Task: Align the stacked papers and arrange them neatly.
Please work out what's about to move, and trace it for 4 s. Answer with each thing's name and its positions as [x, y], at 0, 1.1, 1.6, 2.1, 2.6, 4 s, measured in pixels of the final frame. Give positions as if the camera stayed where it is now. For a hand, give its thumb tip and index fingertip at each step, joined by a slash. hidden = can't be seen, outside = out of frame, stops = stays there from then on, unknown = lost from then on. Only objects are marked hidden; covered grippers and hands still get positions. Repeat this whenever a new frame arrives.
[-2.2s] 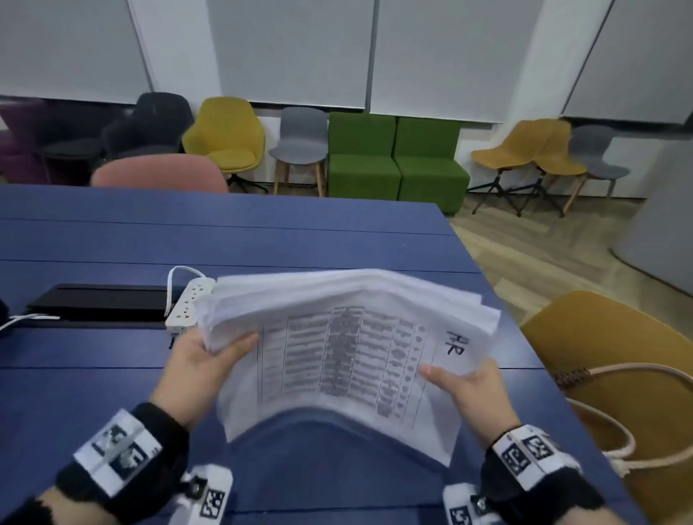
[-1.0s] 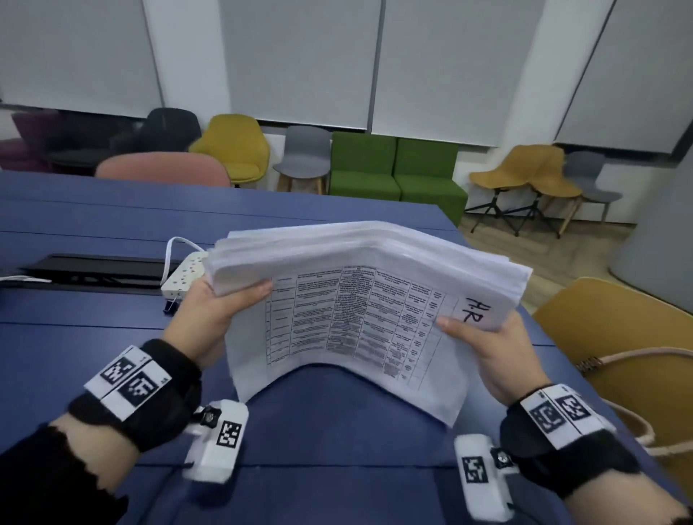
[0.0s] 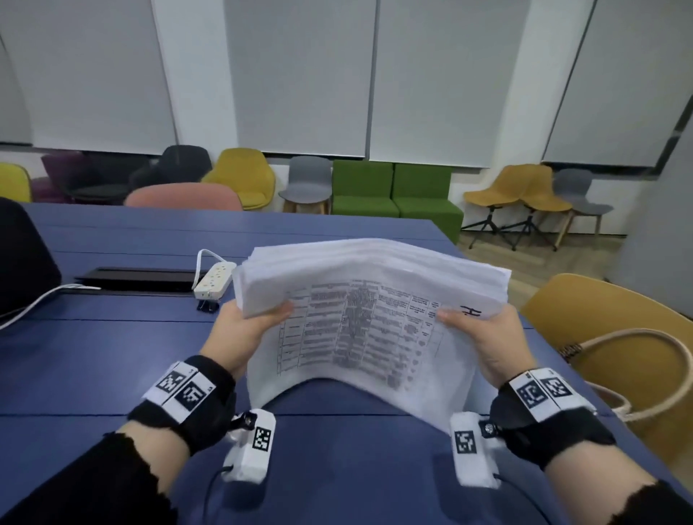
stack of printed papers marked HR: [363, 316] [353, 340] [357, 344] [358, 339] [357, 336] [366, 341]
left hand: [299, 309]/[289, 290] [274, 323]/[270, 297] [261, 308]/[261, 287] [255, 259]/[243, 277] [280, 314]/[278, 294] [285, 306]/[258, 272]
right hand: [439, 319]/[442, 296] [440, 332]/[448, 301] [455, 308]/[457, 297] [483, 280]/[469, 307] [444, 345]/[439, 316] [461, 318]/[474, 293]

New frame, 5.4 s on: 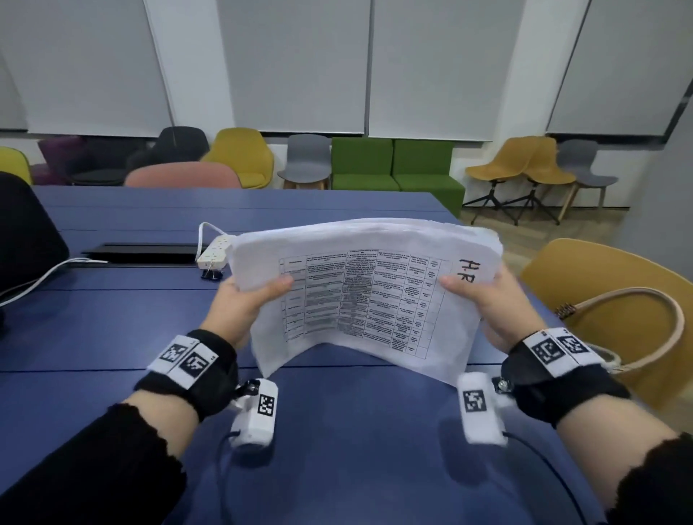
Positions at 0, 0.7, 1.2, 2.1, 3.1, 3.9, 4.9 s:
stack of printed papers marked HR: [363, 290] [373, 303] [368, 297] [380, 295] stops
left hand: [300, 283]/[288, 265] [300, 290]/[289, 260] [286, 288]/[259, 256] [315, 306]/[326, 257] [302, 257]/[245, 222] [293, 288]/[281, 257] [249, 255]/[245, 249]
right hand: [440, 282]/[448, 251] [459, 292]/[458, 264] [446, 302]/[449, 285] [451, 310]/[446, 287] [451, 309]/[450, 285] [447, 306]/[450, 286] [457, 310]/[450, 285]

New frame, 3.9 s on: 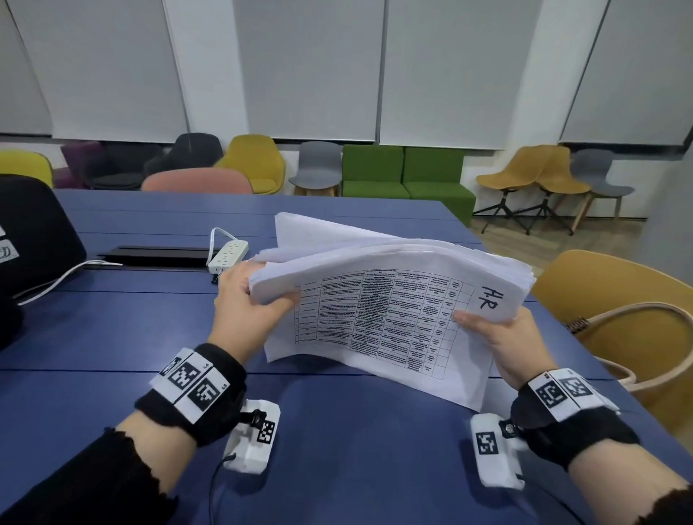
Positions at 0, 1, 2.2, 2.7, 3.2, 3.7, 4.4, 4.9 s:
stack of printed papers marked HR: [384, 305] [384, 307] [384, 310] [383, 310] [382, 310] [385, 311] [394, 303] [407, 304]
left hand: [300, 296]/[289, 265] [258, 263]/[254, 257] [258, 267]/[270, 263] [258, 275]/[259, 262] [269, 276]/[258, 253] [271, 261]/[263, 248] [292, 377]/[300, 278] [307, 408]/[293, 281]
right hand: [454, 317]/[457, 298] [465, 322]/[458, 296] [463, 320]/[459, 296] [466, 324]/[459, 296] [467, 324]/[459, 295] [465, 324]/[457, 295] [463, 312]/[456, 290] [453, 301]/[460, 287]

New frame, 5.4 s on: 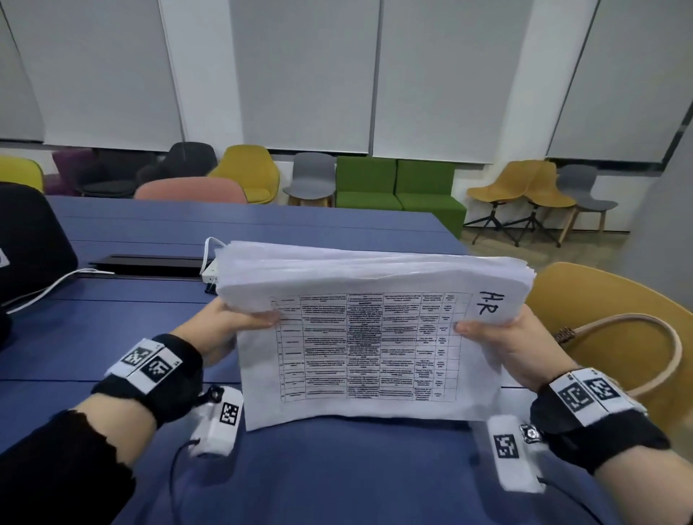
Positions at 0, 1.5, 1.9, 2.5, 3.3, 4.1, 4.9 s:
stack of printed papers marked HR: [368, 336] [373, 321] [374, 316] [374, 315] [371, 324] [369, 323] [373, 342]
left hand: [280, 327]/[289, 297] [301, 288]/[285, 259] [285, 244]/[285, 248] [311, 280]/[300, 264] [285, 289]/[286, 270] [281, 282]/[284, 271] [277, 281]/[283, 274]
right hand: [458, 330]/[449, 298] [493, 258]/[481, 261] [489, 259]/[502, 278] [483, 267]/[483, 268] [490, 275]/[496, 282] [485, 302]/[486, 294] [470, 345]/[465, 336]

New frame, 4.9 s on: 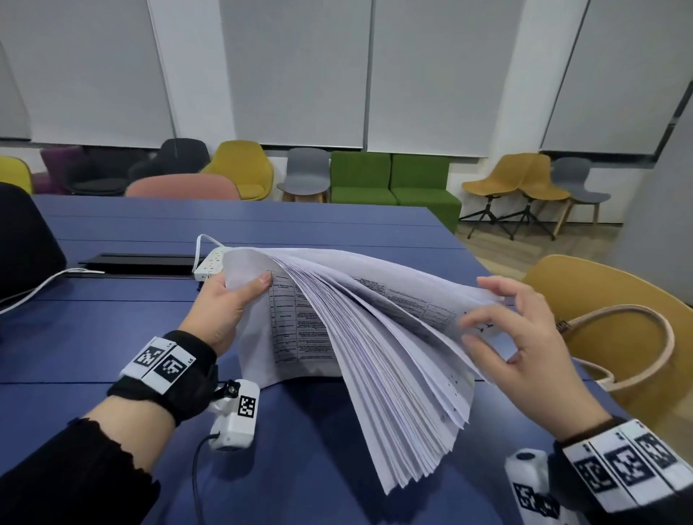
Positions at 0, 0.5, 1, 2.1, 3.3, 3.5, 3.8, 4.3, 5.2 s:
stack of printed papers marked HR: [366, 338] [366, 339] [363, 337] [362, 337] [355, 310] [356, 307] [373, 297] [361, 273] [372, 295]
left hand: [269, 278]/[275, 271] [279, 275]/[276, 271] [272, 275]/[276, 268] [276, 272]/[277, 266] [282, 260]/[273, 257] [292, 253]/[289, 248] [292, 244]/[302, 233] [270, 233]/[266, 219] [296, 267]/[296, 257]
right hand: [463, 340]/[458, 331] [475, 308]/[489, 269] [483, 293]/[486, 271] [475, 279]/[493, 285] [419, 396]/[460, 295] [417, 369]/[473, 289] [431, 312]/[451, 290] [449, 281]/[446, 255] [463, 293]/[455, 272]

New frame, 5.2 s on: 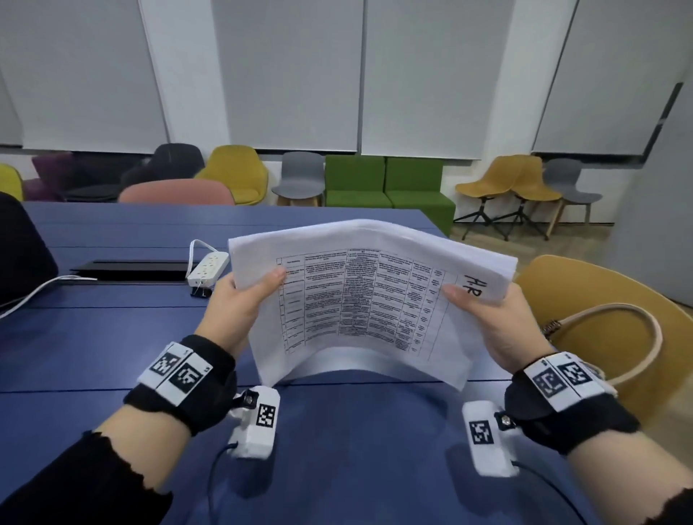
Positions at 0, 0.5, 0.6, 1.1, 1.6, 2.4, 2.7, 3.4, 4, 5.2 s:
stack of printed papers marked HR: [363, 298] [358, 310] [358, 312] [373, 297] [374, 330] [348, 276] [357, 291] [360, 288] [370, 274] [363, 220]
left hand: [287, 271]/[288, 262] [284, 288]/[281, 273] [280, 293]/[283, 285] [267, 307]/[262, 281] [342, 279]/[304, 293] [328, 249]/[329, 244] [315, 208]/[312, 189] [318, 176]/[298, 146] [335, 227]/[341, 212] [334, 186]/[343, 184]
right hand: [451, 295]/[444, 274] [430, 322]/[434, 304] [425, 344]/[422, 322] [468, 254]/[471, 260] [437, 227]/[453, 207] [374, 242]/[373, 231] [391, 217]/[397, 200] [425, 183]/[418, 154] [418, 205]/[414, 189] [408, 193]/[401, 184]

